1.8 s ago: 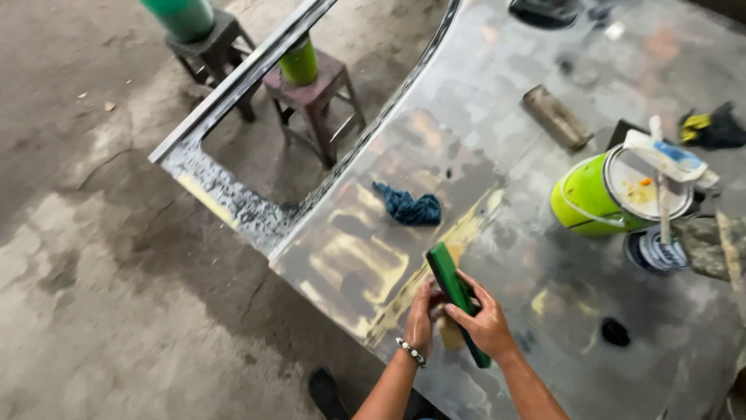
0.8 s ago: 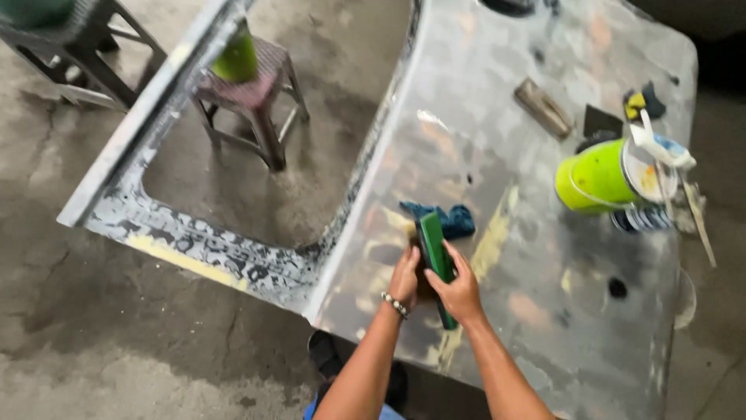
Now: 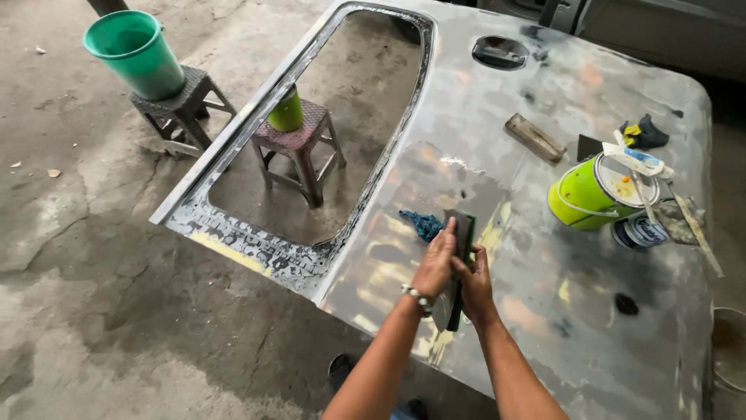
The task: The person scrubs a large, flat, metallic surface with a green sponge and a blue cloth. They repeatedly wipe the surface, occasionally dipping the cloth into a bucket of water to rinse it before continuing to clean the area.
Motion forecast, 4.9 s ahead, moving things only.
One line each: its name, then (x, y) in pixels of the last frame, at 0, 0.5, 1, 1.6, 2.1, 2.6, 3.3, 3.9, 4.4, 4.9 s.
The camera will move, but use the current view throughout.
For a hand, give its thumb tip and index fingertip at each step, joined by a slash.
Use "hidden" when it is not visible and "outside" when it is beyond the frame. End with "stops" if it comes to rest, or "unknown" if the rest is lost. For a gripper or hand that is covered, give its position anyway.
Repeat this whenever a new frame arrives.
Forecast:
green sanding block with sandpaper: (456, 270) (484, 265) (470, 305) (465, 227) (427, 213) (409, 244) (444, 257) (463, 257) (450, 287) (449, 308)
blue cloth: (424, 224) (424, 224) (457, 221) (404, 256) (374, 249) (367, 255) (363, 253) (363, 250) (359, 241) (359, 241)
left hand: (450, 238)/(453, 221) (471, 290)/(467, 270) (468, 242)/(464, 210) (399, 277)/(406, 252) (376, 280)/(374, 257) (374, 284)/(369, 262) (375, 286)/(369, 261) (373, 285)/(367, 259) (412, 284)/(410, 257) (431, 304)/(433, 273)
right hand: (454, 259)/(461, 248) (504, 248)/(483, 249) (470, 280)/(488, 276) (443, 216)/(464, 200) (406, 207)/(421, 188) (380, 230)/(395, 206) (431, 236)/(450, 217) (441, 243)/(459, 223) (459, 262)/(464, 250) (453, 281)/(461, 268)

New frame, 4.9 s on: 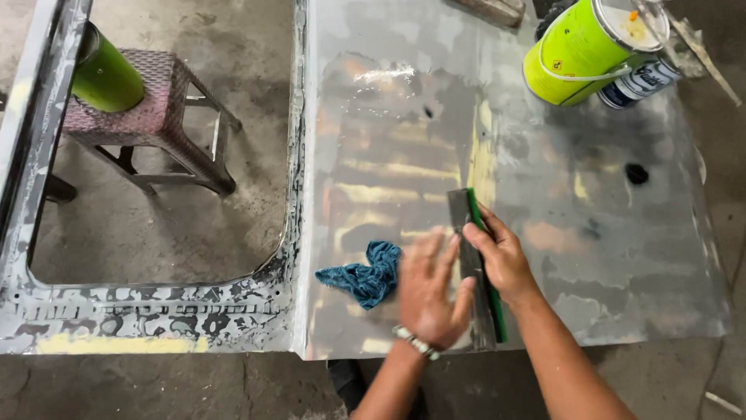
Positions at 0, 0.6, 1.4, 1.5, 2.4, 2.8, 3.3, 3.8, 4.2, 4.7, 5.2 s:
green sanding block with sandpaper: (480, 266) (464, 235) (458, 252) (460, 206) (446, 220) (448, 229) (446, 290) (458, 267) (446, 276) (433, 321) (432, 380)
blue cloth: (365, 276) (366, 215) (375, 210) (377, 209) (358, 206) (359, 212) (363, 231) (348, 304) (336, 318) (335, 339) (345, 364)
left hand: (462, 278)/(445, 235) (400, 230)/(404, 200) (391, 248)/(384, 212) (391, 248)/(385, 212) (386, 239)/(378, 203) (381, 247)/(379, 207) (379, 249)/(384, 218) (375, 308)/(382, 281) (368, 310)/(371, 281) (361, 311)/(363, 285) (365, 317)/(362, 294)
right hand: (470, 230)/(468, 205) (430, 215)/(443, 180) (418, 224)/(426, 186) (419, 204)/(427, 168) (410, 208)/(416, 171) (411, 213)/(419, 177) (407, 269)/(412, 230) (422, 261)/(433, 227) (409, 271)/(418, 235) (400, 299)/(408, 266) (380, 354)/(382, 320)

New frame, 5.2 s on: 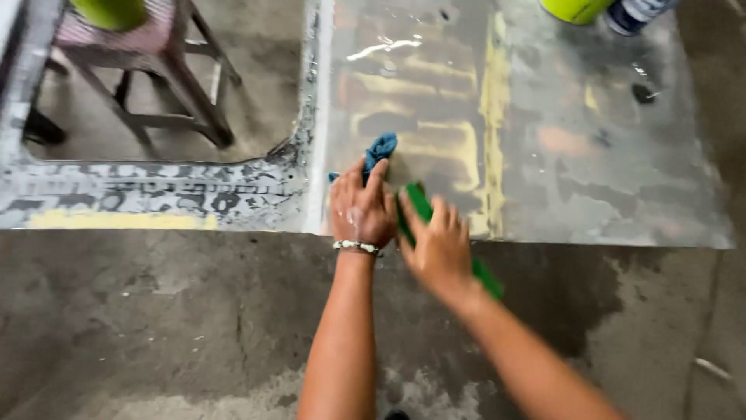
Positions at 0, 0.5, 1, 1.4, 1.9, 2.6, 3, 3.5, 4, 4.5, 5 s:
green sanding block with sandpaper: (449, 243) (435, 191) (465, 228) (497, 214) (497, 195) (504, 183) (507, 205) (504, 229) (505, 155) (507, 151) (497, 160)
blue cloth: (373, 157) (365, 147) (367, 156) (375, 151) (376, 147) (403, 144) (403, 151) (407, 157) (401, 148) stops
left hand: (379, 184)/(377, 157) (382, 185)/(374, 155) (388, 187)/(381, 159) (387, 185)/(382, 157) (391, 185)/(385, 159) (438, 185)/(421, 153) (439, 190)/(421, 156) (439, 190)/(424, 158) (433, 188)/(422, 160) (435, 186)/(423, 158) (434, 181)/(426, 145)
right hand: (394, 224)/(398, 182) (394, 197)/(403, 156) (417, 245)/(431, 182) (455, 213)/(468, 173) (456, 181)/(474, 144) (466, 178)/(485, 143) (472, 180)/(490, 146) (467, 195)/(481, 159) (467, 149)/(485, 114) (467, 141)/(484, 108) (457, 136)/(468, 97)

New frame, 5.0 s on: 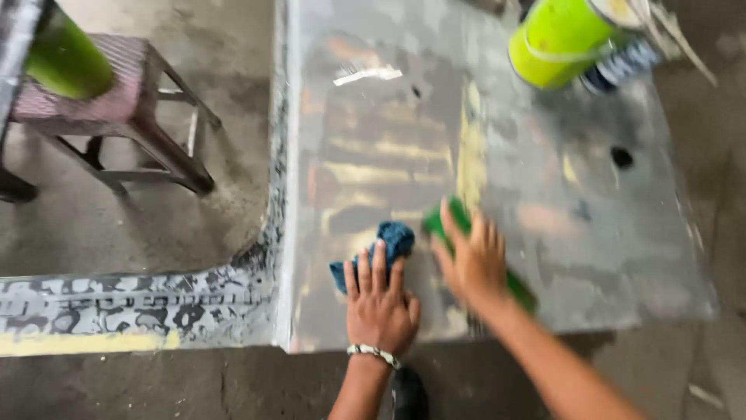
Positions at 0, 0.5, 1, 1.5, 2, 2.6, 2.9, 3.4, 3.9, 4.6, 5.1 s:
green sanding block with sandpaper: (478, 257) (483, 224) (473, 123) (459, 106) (441, 133) (411, 86) (401, 80) (377, 146) (375, 88) (377, 147) (377, 111)
blue cloth: (380, 252) (390, 185) (388, 172) (388, 164) (390, 163) (363, 160) (345, 173) (341, 205) (337, 202) (346, 252) (349, 257)
left hand: (410, 287)/(400, 249) (414, 217)/(405, 182) (415, 205)/(405, 170) (410, 193)/(401, 158) (397, 195)/(393, 156) (371, 170)/(353, 154) (356, 169)/(337, 167) (348, 192)/(329, 189) (346, 192)/(329, 190) (358, 246)/(334, 233) (368, 264)/(331, 246)
right hand: (436, 228)/(445, 189) (437, 206)/(440, 166) (431, 122)/(439, 85) (424, 99)/(433, 64) (395, 113)/(399, 73) (371, 79)/(375, 41) (354, 97)/(355, 58) (326, 135)/(317, 93) (331, 99)/(331, 64) (332, 145)/(324, 103) (335, 125)/(331, 89)

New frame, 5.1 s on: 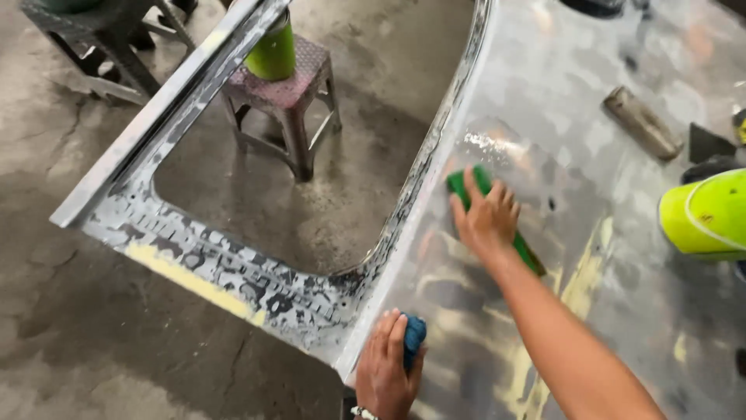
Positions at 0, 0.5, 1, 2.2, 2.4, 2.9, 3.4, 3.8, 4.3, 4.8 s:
green sanding block with sandpaper: (495, 222) (467, 264) (437, 322) (404, 388) (404, 379) (401, 419) (412, 354) (392, 400) outside (443, 409)
blue cloth: (413, 337) (405, 356) (378, 367) outside outside outside (352, 410) outside outside (362, 411)
left hand: (425, 351)/(403, 319) (420, 358)/(399, 335) (391, 364)/(374, 341) (318, 405)/(327, 393) (321, 406)/(330, 397) (328, 400)/(332, 395) (330, 401)/(339, 390) outside/(328, 410) outside (362, 403)/(358, 382)
right hand: (452, 213)/(464, 182) (427, 243)/(442, 208) (397, 282)/(409, 245) (359, 361)/(374, 322) (365, 347)/(384, 310) (363, 374)/(376, 335) (366, 338)/(384, 302) (349, 387)/(358, 347) outside/(374, 388) (393, 372)/(402, 333)

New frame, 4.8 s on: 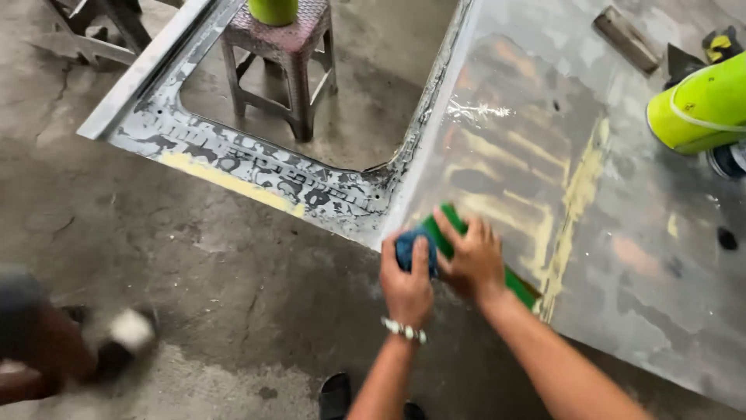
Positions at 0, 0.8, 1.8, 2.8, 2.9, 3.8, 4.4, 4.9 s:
green sanding block with sandpaper: (480, 259) (496, 220) (478, 179) (469, 239) (472, 189) (495, 198) (524, 224) (545, 230)
blue cloth: (415, 251) (426, 211) (424, 202) (416, 211) (409, 206) (425, 212) (432, 214) (441, 215)
left hand: (417, 239)/(407, 231) (440, 208)/(423, 195) (439, 206)/(425, 192) (420, 204)/(405, 196) (422, 204)/(407, 195) (437, 208)/(421, 197) (444, 216)/(430, 203) (449, 220)/(435, 203)
right hand: (431, 240)/(436, 202) (461, 207)/(485, 163) (440, 172)/(450, 140) (431, 218)/(430, 178) (435, 185)/(442, 150) (461, 188)/(476, 157) (486, 209)/(503, 180) (502, 217)/(527, 190)

